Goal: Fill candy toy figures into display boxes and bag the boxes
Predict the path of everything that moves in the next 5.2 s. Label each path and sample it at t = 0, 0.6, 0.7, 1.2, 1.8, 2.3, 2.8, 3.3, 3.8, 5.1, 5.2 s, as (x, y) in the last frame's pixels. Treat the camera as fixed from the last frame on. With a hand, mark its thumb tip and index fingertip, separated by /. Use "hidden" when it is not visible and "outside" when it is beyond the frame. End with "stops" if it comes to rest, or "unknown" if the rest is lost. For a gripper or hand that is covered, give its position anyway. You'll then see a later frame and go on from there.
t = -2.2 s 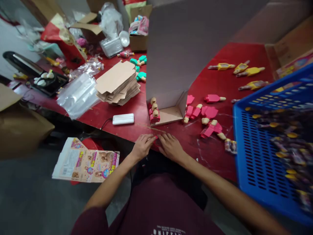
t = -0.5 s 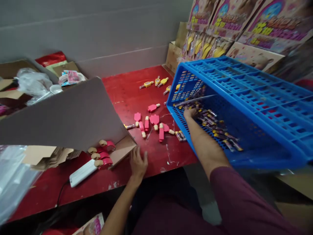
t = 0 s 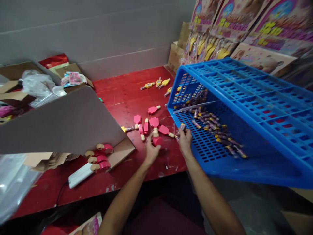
pink bear toy figure: (153, 147) (137, 166) (134, 168) (136, 171) (137, 172) (141, 174) (138, 177) (133, 173) (125, 155) (108, 152) (108, 152)
candy tube with yellow cap: (181, 129) (151, 171) (148, 173) (148, 178) (148, 178) (152, 180) (149, 186) (146, 181) (116, 163) hidden hidden
right hand: (181, 126)/(180, 128) (150, 174)/(146, 166) (148, 176)/(144, 168) (149, 181)/(143, 171) (149, 183)/(144, 172) (151, 184)/(148, 174) (148, 181)/(146, 189) (145, 178)/(146, 187) (124, 161)/(126, 157) (167, 135)/(169, 129) (170, 138)/(171, 133)

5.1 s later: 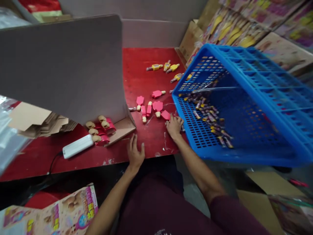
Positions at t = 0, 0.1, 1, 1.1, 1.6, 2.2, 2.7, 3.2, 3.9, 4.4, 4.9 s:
pink bear toy figure: (166, 116) (166, 116) (142, 146) (143, 146) (144, 163) (148, 177) (151, 180) (146, 175) (142, 169) (144, 144) (138, 147)
candy tube with yellow cap: hidden hidden (178, 110) (165, 121) (153, 155) (158, 171) (160, 174) (154, 169) (150, 169) (155, 156) hidden
left hand: (141, 144)/(136, 135) (150, 140)/(145, 133) (150, 149)/(147, 143) (149, 151)/(146, 140) (152, 170)/(150, 165) (156, 185)/(156, 177) (153, 184)/(154, 170) (146, 179)/(149, 164) (140, 169)/(146, 158) (141, 159)/(136, 143) (138, 154)/(134, 143)
right hand: (169, 120)/(171, 114) (172, 123)/(173, 118) (178, 111)/(181, 106) (163, 118)/(165, 112) (151, 161)/(151, 155) (159, 175)/(156, 171) (153, 173)/(162, 177) (154, 173)/(152, 171) (147, 170)/(151, 176) (151, 158)/(152, 156) (138, 149)/(140, 145)

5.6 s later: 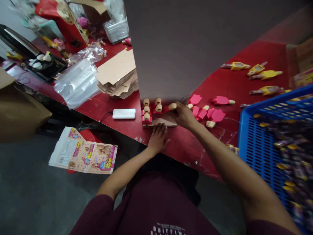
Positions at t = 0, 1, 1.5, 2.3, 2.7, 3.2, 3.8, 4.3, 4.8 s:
pink bear toy figure: (218, 116) (194, 138) (177, 143) (169, 143) (176, 148) (180, 147) (176, 152) (173, 118) (172, 110)
candy tube with yellow cap: hidden hidden hidden (191, 155) (198, 160) (193, 160) (177, 172) hidden hidden
left hand: (170, 139)/(167, 127) (205, 146)/(202, 139) (188, 145)/(185, 136) (178, 141)/(173, 137) (187, 145)/(181, 140) (193, 147)/(188, 141) (188, 158)/(188, 139) (165, 136)/(163, 126) (165, 136)/(163, 125)
right hand: (168, 111)/(169, 111) (234, 128)/(226, 131) unknown

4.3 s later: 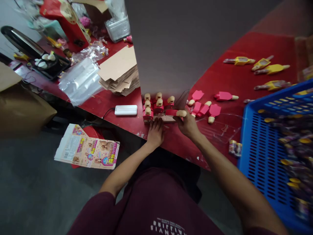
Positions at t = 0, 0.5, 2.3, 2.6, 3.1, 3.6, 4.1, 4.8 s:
pink bear toy figure: (174, 113) (173, 104) stops
pink bear toy figure: (214, 110) (214, 110) (173, 137) (181, 146) (179, 155) (176, 163) (171, 168) (164, 163)
candy tube with yellow cap: hidden hidden (258, 128) (219, 146) (202, 155) (196, 166) (186, 170) (173, 169)
left hand: (165, 131)/(164, 121) (166, 132)/(164, 121) (193, 141)/(184, 132) (199, 155)/(194, 145) (192, 168)/(191, 158) (185, 175)/(185, 168) (175, 173)/(176, 167) (168, 176)/(166, 167)
right hand: (175, 115)/(175, 113) (171, 109)/(172, 108) (269, 118)/(266, 117) (214, 149)/(216, 143) (200, 159)/(199, 156) (195, 169)/(194, 167) (184, 165)/(186, 175) (174, 174)/(170, 167)

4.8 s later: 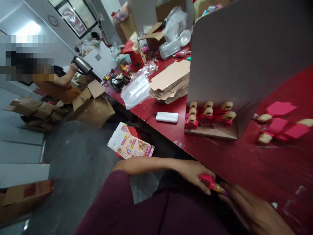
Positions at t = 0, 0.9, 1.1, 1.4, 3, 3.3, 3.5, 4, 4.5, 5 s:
pink bear toy figure: (206, 180) (223, 165) (236, 152) (231, 132) (240, 118) stops
green bear toy figure: hidden hidden hidden hidden hidden (227, 45) (227, 45) (248, 50) outside (254, 169)
left hand: (211, 195)/(209, 184) (231, 172)/(224, 144) (223, 158)/(216, 137) (207, 145)/(206, 132) (198, 138)/(198, 128) (190, 140)/(191, 130) unknown
right hand: (222, 196)/(216, 187) (225, 179)/(232, 161) (234, 156)/(236, 151) (231, 133)/(232, 133) (303, 105)/(299, 99) (264, 69)/(258, 69) (228, 60)/(225, 58) (249, 52)/(245, 51) outside unknown

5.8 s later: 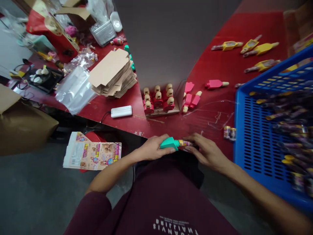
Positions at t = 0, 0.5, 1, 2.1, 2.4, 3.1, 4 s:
green bear toy figure: (169, 144) (166, 153) (165, 152) (159, 133) (170, 122) (158, 113) (156, 107)
candy tube with yellow cap: (185, 144) (180, 154) (177, 154) (154, 152) (158, 128) hidden hidden
left hand: (176, 151)/(171, 146) (171, 161)/(166, 155) (169, 160)/(167, 152) (157, 134)/(165, 138) (153, 126)/(155, 124) (147, 118)/(146, 110) (149, 117)/(142, 107)
right hand: (186, 146)/(182, 142) (181, 157)/(175, 153) (179, 157)/(175, 153) (175, 135)/(171, 128) (171, 126)/(176, 122) (159, 113)/(163, 109) (157, 109)/(162, 101)

